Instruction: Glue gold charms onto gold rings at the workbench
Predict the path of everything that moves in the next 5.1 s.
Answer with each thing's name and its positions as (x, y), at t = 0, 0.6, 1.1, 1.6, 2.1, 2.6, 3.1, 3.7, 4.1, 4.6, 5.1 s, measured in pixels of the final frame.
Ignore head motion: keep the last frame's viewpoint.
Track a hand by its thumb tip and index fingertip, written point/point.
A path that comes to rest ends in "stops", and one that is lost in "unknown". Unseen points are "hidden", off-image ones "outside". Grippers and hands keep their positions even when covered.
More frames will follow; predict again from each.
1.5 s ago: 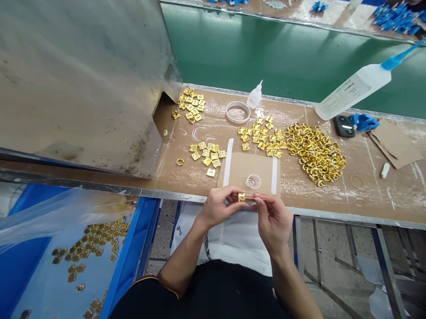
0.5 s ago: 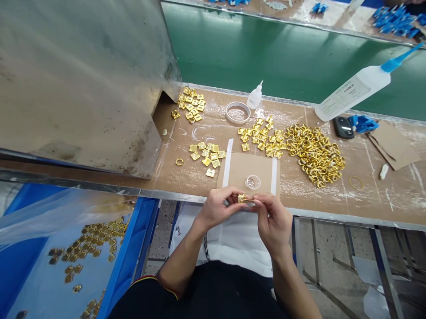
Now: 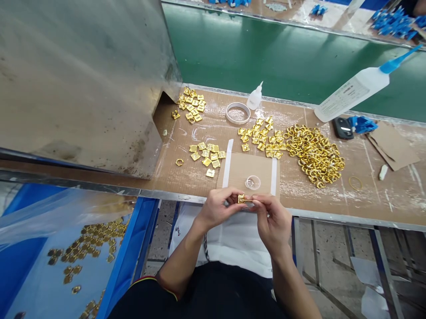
thin glue applicator stick: (250, 200) (249, 200) (248, 199) (248, 198) (260, 192) (257, 180) (266, 189) (250, 197) stops
right hand: (256, 200)/(251, 202) (254, 199)/(249, 202) (253, 199)/(248, 201) (253, 199)/(247, 201) (265, 193)/(260, 194) (260, 181)/(254, 183) (273, 188)/(268, 189) (256, 196)/(252, 196) stops

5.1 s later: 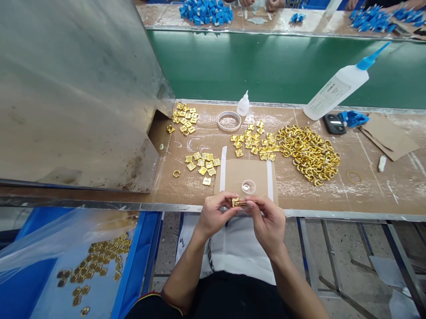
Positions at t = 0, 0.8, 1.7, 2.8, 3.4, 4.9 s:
thin glue applicator stick: (243, 203) (243, 203) (244, 203) (244, 203) (244, 203) (255, 188)
right hand: (249, 200)/(244, 202) (248, 200)/(243, 202) (249, 200)/(245, 201) (248, 200)/(243, 203) (249, 200)/(243, 203) (264, 188)/(257, 189)

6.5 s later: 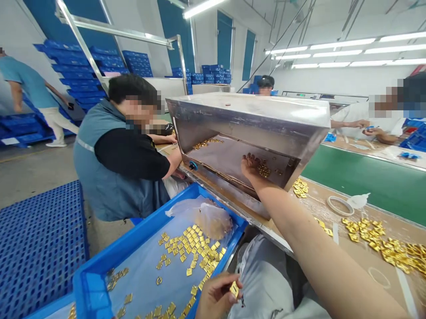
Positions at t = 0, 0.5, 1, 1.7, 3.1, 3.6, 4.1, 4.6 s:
square gold charm: (234, 289) (219, 283) (233, 270) outside (388, 268) (395, 274) (398, 276) (394, 275)
gold ring: hidden hidden hidden outside (409, 272) (419, 277) (410, 280) (400, 276)
left hand: (233, 296)/(238, 279) (222, 285)/(224, 271) (237, 274)/(235, 261) outside/(416, 271) (402, 280)/(386, 259) (409, 285)/(392, 265) (413, 289)/(397, 269) (415, 288)/(398, 270)

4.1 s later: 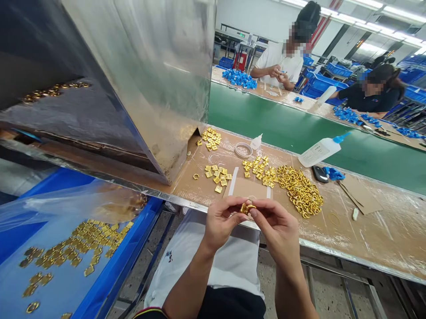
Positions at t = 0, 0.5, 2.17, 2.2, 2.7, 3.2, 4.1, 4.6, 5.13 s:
square gold charm: (244, 208) (243, 208) (248, 210) (249, 211) (247, 209) (245, 208) (228, 204) (227, 207) (225, 207)
gold ring: (251, 208) (247, 207) (251, 209) (252, 210) hidden hidden (233, 204) (232, 207) (230, 207)
left hand: (249, 216)/(247, 201) (251, 215)/(249, 201) (241, 207)/(253, 210) (241, 208)/(254, 211) unknown

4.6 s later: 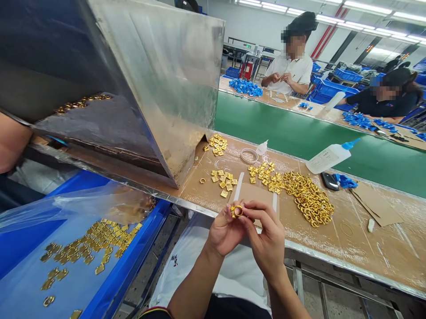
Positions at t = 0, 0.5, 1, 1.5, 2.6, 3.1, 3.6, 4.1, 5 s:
square gold charm: (233, 211) (231, 211) (230, 213) (231, 218) (225, 213) (228, 213) (230, 215) (231, 215) (236, 215)
gold ring: (238, 211) (235, 211) (234, 213) (236, 218) (229, 213) (232, 214) (236, 215) (237, 215) (242, 215)
left hand: (234, 204)/(233, 214) (236, 200)/(232, 213) (232, 204)/(233, 215) (235, 204)/(233, 218) (229, 200)/(226, 212) (232, 200)/(230, 214) (229, 202)/(235, 213) (223, 210)/(239, 212) (243, 203)/(238, 216)
right hand: (243, 214)/(240, 212) (242, 214)/(237, 216) (241, 216)/(236, 218) (242, 211)/(234, 214) (235, 217)/(231, 219) (235, 218)/(234, 217) unknown

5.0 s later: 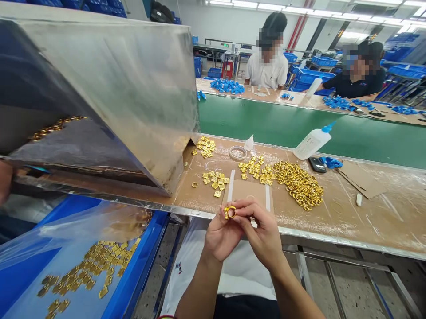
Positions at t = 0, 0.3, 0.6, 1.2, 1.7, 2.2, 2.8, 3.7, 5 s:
square gold charm: (226, 213) (233, 215) (232, 217) (236, 216) (249, 211) (242, 162) hidden hidden hidden
gold ring: (231, 212) (238, 214) (237, 216) (241, 216) (254, 212) (244, 159) hidden hidden hidden
square gold charm: hidden hidden hidden hidden hidden hidden hidden (230, 199) (241, 204)
left hand: (231, 200)/(228, 213) (235, 201)/(234, 216) (235, 205)/(235, 218) (239, 206)/(238, 218) (254, 201)/(256, 209) (197, 222)/(200, 228) (207, 186)/(209, 184) (237, 200)/(237, 195) (248, 207)/(244, 202)
right hand: (235, 214)/(234, 219) (240, 216)/(238, 210) (241, 217)/(236, 213) (237, 220)/(230, 211) (250, 217)/(247, 209) (242, 165)/(242, 163) (246, 172)/(245, 171) (255, 200)/(250, 202) (258, 197)/(255, 201)

